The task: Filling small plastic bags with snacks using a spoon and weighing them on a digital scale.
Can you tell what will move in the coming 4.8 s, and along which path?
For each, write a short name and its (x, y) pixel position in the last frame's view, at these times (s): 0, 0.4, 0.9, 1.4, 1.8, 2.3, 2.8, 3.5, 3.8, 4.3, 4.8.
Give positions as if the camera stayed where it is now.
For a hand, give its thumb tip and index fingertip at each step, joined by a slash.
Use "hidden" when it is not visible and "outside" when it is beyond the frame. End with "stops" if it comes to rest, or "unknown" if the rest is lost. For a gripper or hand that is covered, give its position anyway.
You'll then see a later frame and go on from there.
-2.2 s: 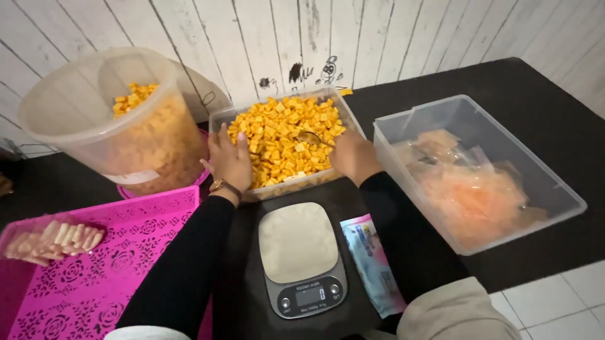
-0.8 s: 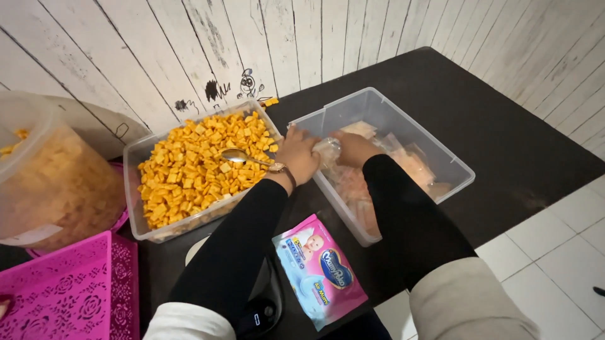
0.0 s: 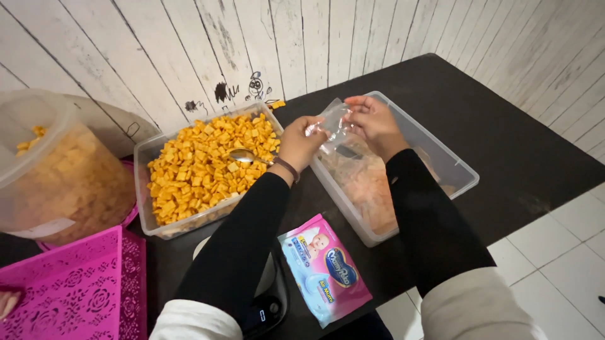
small clear plastic bag: (333, 125) (273, 102) (181, 148) (171, 173) (176, 172) (180, 174) (178, 167) (183, 181) (171, 182) (164, 179) (165, 181)
left hand: (325, 133)/(322, 121) (266, 108)/(265, 106) (163, 139)/(166, 140) (178, 176)/(167, 173) (178, 178)/(156, 150) (150, 168)/(144, 163) (149, 176)/(137, 149) (195, 191)/(187, 163) (189, 194)/(168, 164) (184, 190)/(157, 162) (187, 192)/(159, 163)
right hand: (344, 117)/(347, 101) (292, 101)/(296, 88) (192, 167)/(197, 146) (180, 179)/(171, 175) (201, 172)/(192, 162) (197, 183)/(190, 162) (201, 177)/(196, 158) (191, 185)/(184, 173) (249, 167)/(257, 159) (268, 165)/(277, 159) (267, 165)/(271, 160)

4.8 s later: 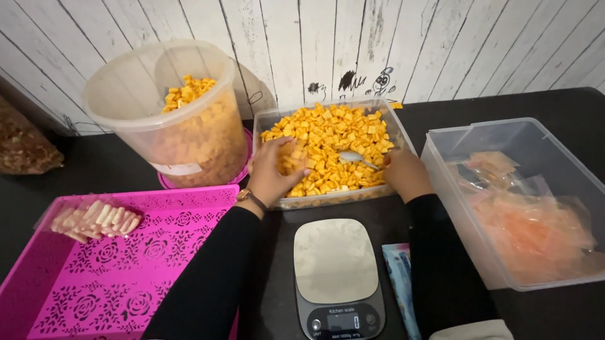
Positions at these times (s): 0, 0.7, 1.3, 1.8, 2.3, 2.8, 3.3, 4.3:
metal spoon: (363, 161) (357, 149) (337, 172) (357, 146) (369, 142) (367, 150) (360, 155) (330, 148)
small clear plastic bag: (292, 159) (286, 154) (278, 150) (288, 159) (300, 168) (300, 167) (298, 166) (303, 166)
left hand: (308, 175)/(291, 139) (305, 167)/(284, 136) (296, 156)/(271, 133) (308, 175)/(288, 143) (312, 189)/(304, 155) (312, 187)/(303, 154) (310, 185)/(298, 153) (314, 178)/(300, 155)
right hand: (382, 169)/(386, 165) (385, 150)/(373, 143) (367, 173)/(360, 172) (375, 147)/(378, 141) (403, 123)/(400, 124) (397, 128)/(388, 130) (383, 138)/(378, 140) (357, 136)/(349, 133)

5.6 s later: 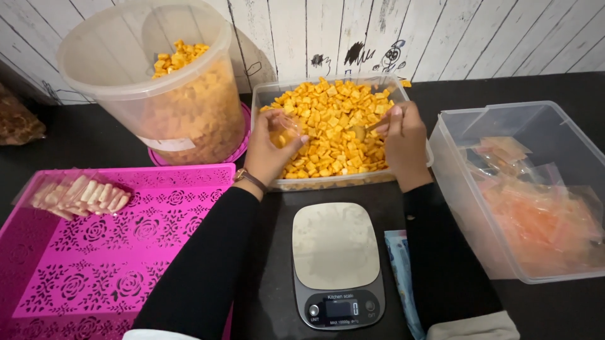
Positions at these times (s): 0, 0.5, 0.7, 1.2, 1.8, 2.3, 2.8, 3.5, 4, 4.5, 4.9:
metal spoon: (373, 127) (359, 137) (357, 133) (364, 120) (337, 112) (343, 118) (341, 119) (339, 121) (395, 106) (385, 119) (383, 120)
small clear plastic bag: (285, 131) (288, 133) (287, 134) (301, 142) (285, 134) (300, 139) (296, 138) (300, 139) (292, 131) (308, 140) (314, 151)
left hand: (308, 138)/(281, 110) (310, 141)/(283, 113) (313, 142)/(286, 114) (317, 158)/(300, 126) (303, 140)/(283, 122) (315, 154)/(297, 117) (312, 151)/(290, 112) (312, 146)/(291, 111) (310, 139)/(286, 115) (323, 166)/(296, 117) (319, 171)/(301, 123)
right hand: (401, 106)/(389, 117) (384, 123)/(378, 125) (395, 118)/(389, 120) (422, 97)/(405, 107) (363, 112)/(358, 110) (379, 112)/(370, 119) (370, 115)/(361, 120) (369, 116)/(360, 121) (423, 101)/(410, 105) (413, 106)/(400, 116) (423, 103)/(405, 116)

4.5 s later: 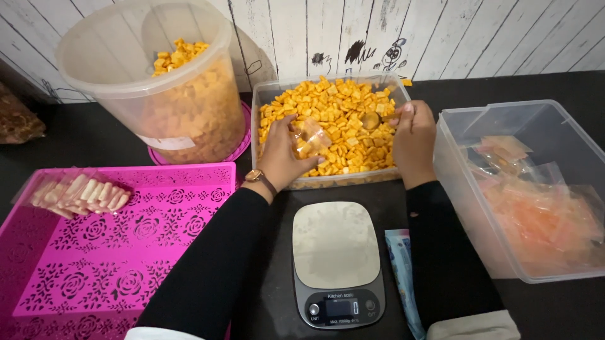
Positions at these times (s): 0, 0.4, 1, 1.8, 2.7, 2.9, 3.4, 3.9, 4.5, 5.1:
metal spoon: (385, 118) (383, 118) (347, 116) (340, 124) (361, 126) (354, 137) (376, 128) (371, 133) (372, 113) (341, 113)
small clear plastic bag: (308, 139) (313, 150) (303, 141) (302, 141) (297, 140) (300, 139) (299, 136) (295, 132) (304, 136) (299, 134)
left hand: (322, 165)/(296, 116) (319, 170)/(300, 122) (321, 154)/(301, 125) (321, 157)/(302, 120) (307, 153)/(300, 121) (311, 149)/(298, 121) (315, 144)/(298, 120) (309, 139)/(292, 112) (319, 152)/(299, 115) (314, 145)/(290, 117)
right hand: (413, 104)/(399, 115) (423, 102)/(405, 114) (399, 99)/(381, 107) (387, 113)/(371, 120) (423, 97)/(398, 110) (376, 107)/(367, 124) (407, 105)/(393, 118) (404, 111)/(393, 121) (428, 91)/(410, 104) (365, 110)/(358, 109)

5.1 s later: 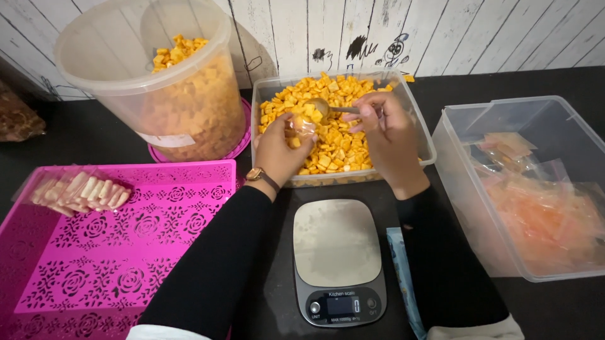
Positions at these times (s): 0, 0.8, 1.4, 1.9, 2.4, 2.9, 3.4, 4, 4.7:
metal spoon: (342, 110) (340, 114) (342, 125) (351, 131) (347, 123) (344, 122) (356, 119) (341, 118) (377, 113)
small clear plastic bag: (300, 131) (296, 135) (306, 142) (310, 146) (306, 139) (306, 135) (305, 140) (299, 135) (297, 133)
left hand: (314, 142)/(291, 114) (312, 139)/(292, 105) (319, 154)/(308, 113) (322, 159)/(315, 117) (325, 157)/(306, 118) (316, 151)/(298, 105) (324, 158)/(307, 129) (319, 148)/(284, 101) (314, 139)/(280, 106)
right hand: (367, 106)/(360, 105) (373, 110)/(364, 116) (368, 120)/(363, 127) (382, 114)/(376, 120) (380, 111)/(375, 116) (374, 111)/(369, 117) (391, 106)/(387, 112) (371, 104)/(358, 106) (405, 100)/(393, 105)

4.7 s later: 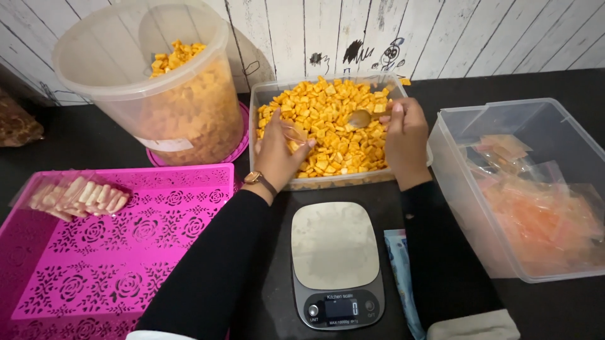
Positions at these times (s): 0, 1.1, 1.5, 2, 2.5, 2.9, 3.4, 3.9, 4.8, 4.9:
metal spoon: (374, 116) (360, 121) (361, 113) (340, 107) (344, 122) (343, 119) (339, 126) (347, 125) (358, 118) (346, 123)
small clear plastic bag: (295, 137) (302, 137) (301, 139) (299, 139) (302, 142) stops
left hand: (313, 142)/(279, 110) (319, 147)/(294, 118) (319, 150)/(293, 117) (317, 147)/(293, 123) (317, 150)/(297, 126) (321, 159)/(300, 127) (321, 159)/(299, 125) (320, 163)/(302, 136) (316, 160)/(302, 131) (317, 163)/(300, 128)
right hand: (402, 103)/(390, 109) (406, 108)/(398, 111) (406, 93)/(393, 102) (370, 108)/(357, 111) (380, 111)/(364, 122) (376, 116)/(364, 124) (370, 120)/(360, 127) (380, 121)/(370, 127) (392, 119)/(384, 124) (380, 123)/(372, 128)

